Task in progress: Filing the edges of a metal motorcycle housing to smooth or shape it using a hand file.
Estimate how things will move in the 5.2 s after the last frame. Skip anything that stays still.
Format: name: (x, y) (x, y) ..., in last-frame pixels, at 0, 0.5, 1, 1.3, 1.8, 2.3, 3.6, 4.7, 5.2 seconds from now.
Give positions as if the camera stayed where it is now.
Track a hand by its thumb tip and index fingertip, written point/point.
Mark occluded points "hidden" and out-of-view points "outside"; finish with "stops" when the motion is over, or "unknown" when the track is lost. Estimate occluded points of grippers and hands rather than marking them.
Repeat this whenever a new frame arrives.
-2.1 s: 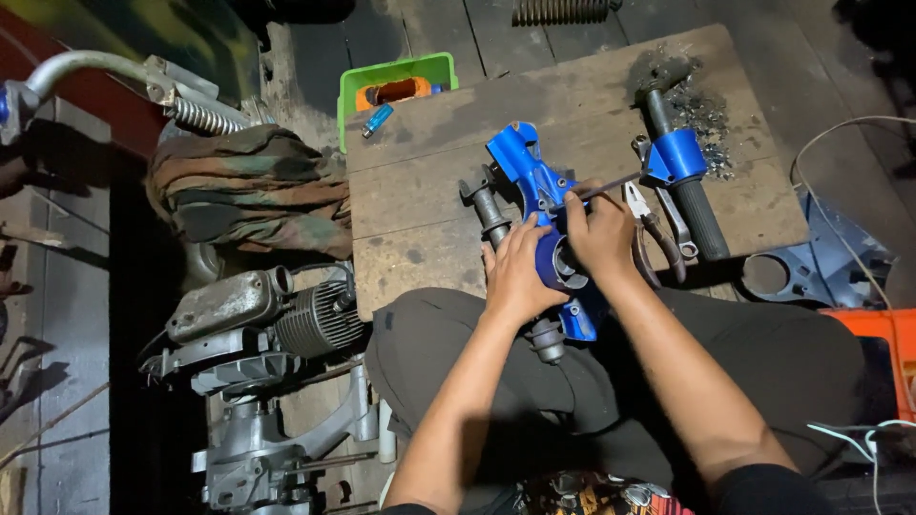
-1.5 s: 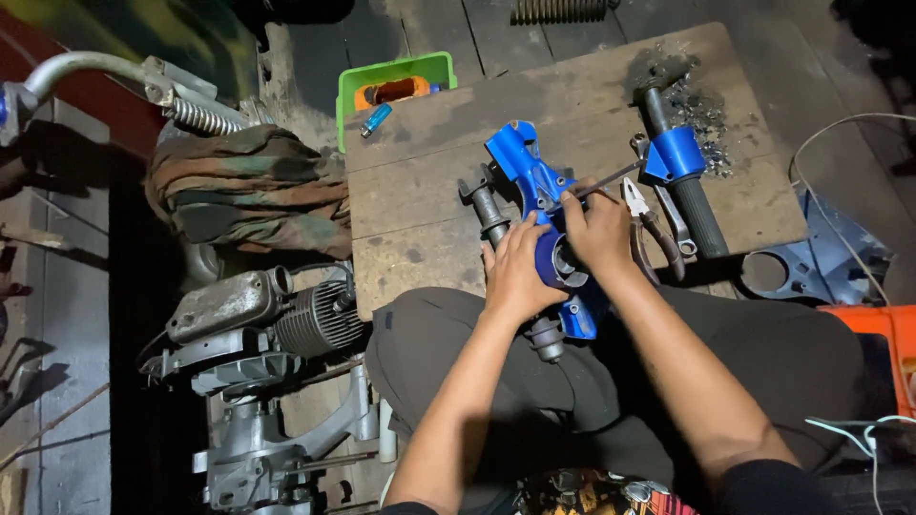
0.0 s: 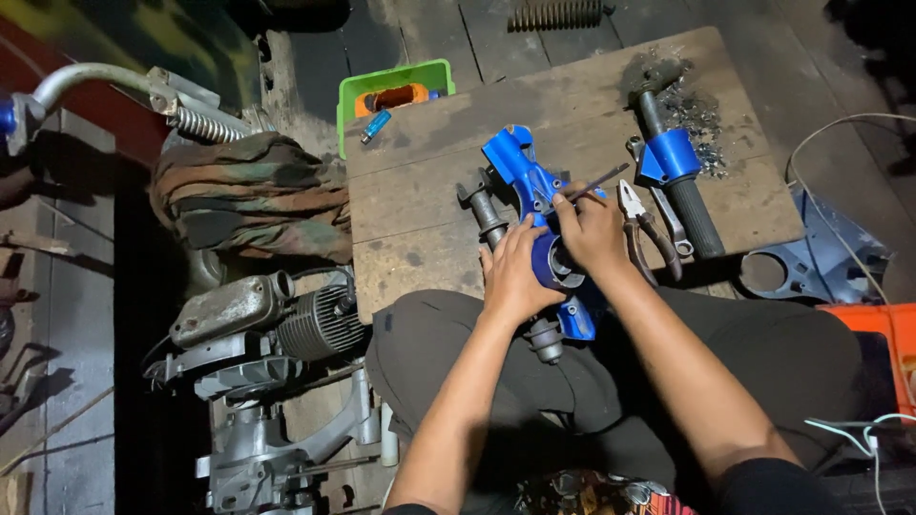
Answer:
blue metal motorcycle housing: (545, 227) (545, 227) (546, 226) (545, 224) (544, 225) (546, 240) (539, 247) (549, 248) (551, 237)
thin round hand file: (591, 186) (591, 188) (591, 190) (592, 188) (590, 183) (578, 187) (569, 184) (575, 233) (595, 221)
left hand: (562, 298)/(543, 230) (562, 298)/(543, 230) (562, 297)/(542, 229) (561, 295)/(542, 228) (562, 295)/(541, 227) (559, 296)/(539, 229) (558, 302)/(526, 222) (549, 320)/(525, 247) (545, 301)/(523, 238)
right hand: (556, 198)/(558, 201) (558, 197)/(559, 198) (557, 194)/(559, 196) (556, 195)/(558, 195) (558, 195)/(561, 198) (553, 201)/(564, 207) (546, 203)/(563, 215) (560, 237)/(560, 234) (566, 222)/(567, 219)

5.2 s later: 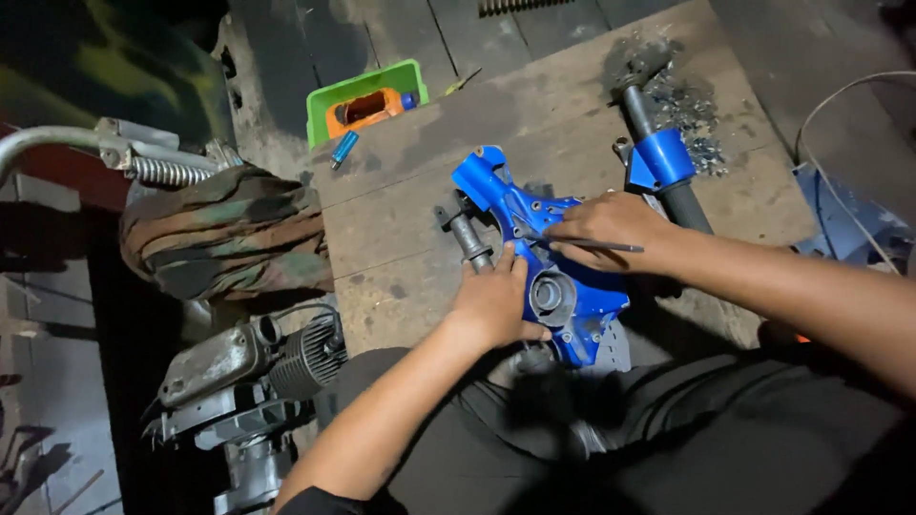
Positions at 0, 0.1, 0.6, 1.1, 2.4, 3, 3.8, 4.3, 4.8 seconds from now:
thin round hand file: (591, 243) (618, 245) (622, 232) (700, 105) (687, 181) (678, 185) (641, 172) (616, 164) (616, 164)
left hand: (540, 335)/(515, 261) (542, 333)/(514, 261) (537, 331)/(520, 258) (543, 331)/(523, 246) (537, 332)/(538, 268) (536, 332)/(538, 268) (532, 333)/(535, 265) (544, 334)/(548, 260) (548, 334)/(550, 260)
right hand: (559, 247)/(560, 241) (557, 244)/(559, 237) (558, 233)/(557, 229) (620, 131)/(608, 134) (607, 216)/(616, 211) (608, 216)/(617, 214) (534, 172)/(538, 167) (528, 185)/(537, 177) (537, 167)/(544, 167)

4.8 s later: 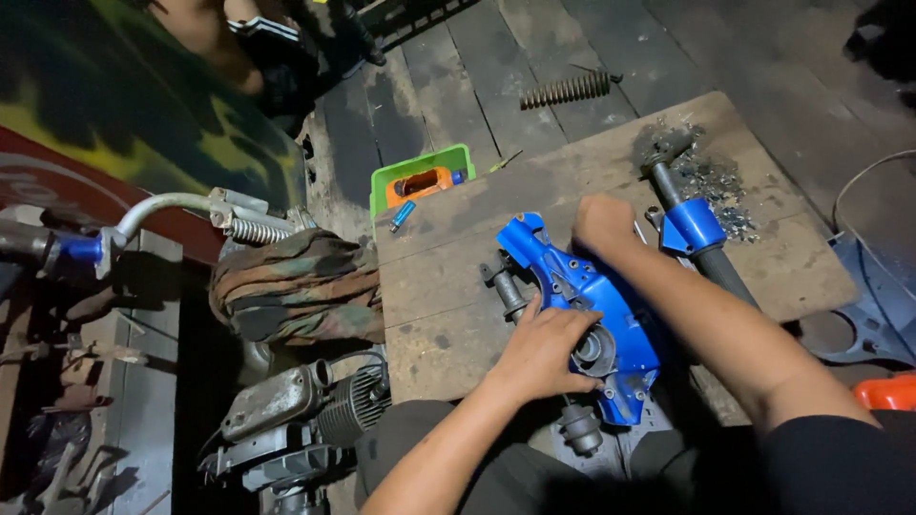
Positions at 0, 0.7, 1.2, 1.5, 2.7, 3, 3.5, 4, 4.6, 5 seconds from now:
blue metal motorcycle housing: (581, 312) (585, 308) (589, 306) (586, 303) (588, 309) (582, 311) (597, 312) (580, 297) (540, 282) (557, 286)
flat dark hand file: hidden hidden (583, 226) (578, 214) (594, 234) (588, 265) (612, 270) (608, 271) (597, 307) (592, 298)
left hand: (594, 388)/(595, 313) (592, 391)/(595, 315) (598, 390)/(602, 319) (601, 391)/(599, 310) (597, 386)/(565, 314) (596, 387)/(578, 317) (592, 390)/(586, 324) (572, 374)/(566, 311) (543, 358)/(526, 300) (564, 364)/(548, 308)
right hand: (583, 224)/(590, 224) (597, 230)/(606, 231) (599, 198)/(613, 193) (586, 231)/(596, 225) (595, 251)/(592, 237) (582, 286)/(585, 268) (593, 283)/(584, 278) (587, 280)/(569, 272) (563, 294)/(564, 291) (568, 299)/(564, 290)

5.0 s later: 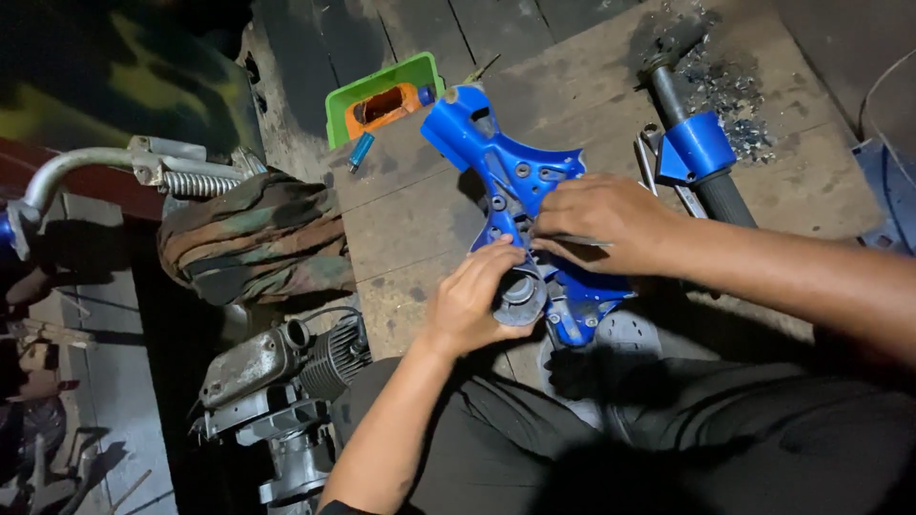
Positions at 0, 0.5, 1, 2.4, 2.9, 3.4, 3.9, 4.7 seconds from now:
blue metal motorcycle housing: (530, 229) (547, 231) (570, 249) (577, 251) (571, 254) (583, 257) (583, 257) (585, 246)
flat dark hand file: (570, 240) (578, 239) (586, 228) (586, 221) (580, 217) (587, 219) (588, 211) (582, 230)
grey metal shock absorber: (506, 287) (506, 287) (506, 287) (460, 354) (461, 349) (482, 302) (491, 272) (489, 264)
left hand: (541, 314)/(520, 256) (555, 312)/(535, 253) (571, 318)/(547, 261) (383, 281)/(386, 243) (419, 259)/(403, 257) (475, 187)/(456, 197) (482, 135)/(477, 151) (564, 313)/(544, 237)
right hand: (542, 244)/(537, 233) (556, 242)/(543, 231) (568, 240)/(567, 233) (573, 234)/(568, 221) (572, 231)/(571, 221) (574, 240)/(577, 223) (576, 235)/(574, 220) (601, 243)/(567, 224)

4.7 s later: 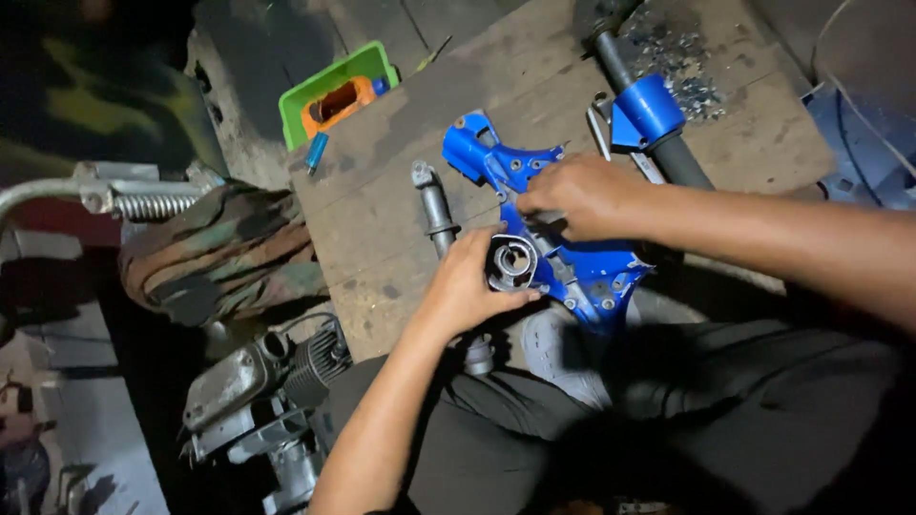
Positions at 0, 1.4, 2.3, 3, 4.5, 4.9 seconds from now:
flat dark hand file: (544, 216) (548, 208) (541, 194) (544, 223) (528, 202) (538, 174)
right hand: (564, 226)/(527, 211) (534, 222)/(532, 211) (530, 218)/(531, 204) (539, 222)/(528, 216) (530, 222)/(521, 209) (522, 201)/(518, 191)

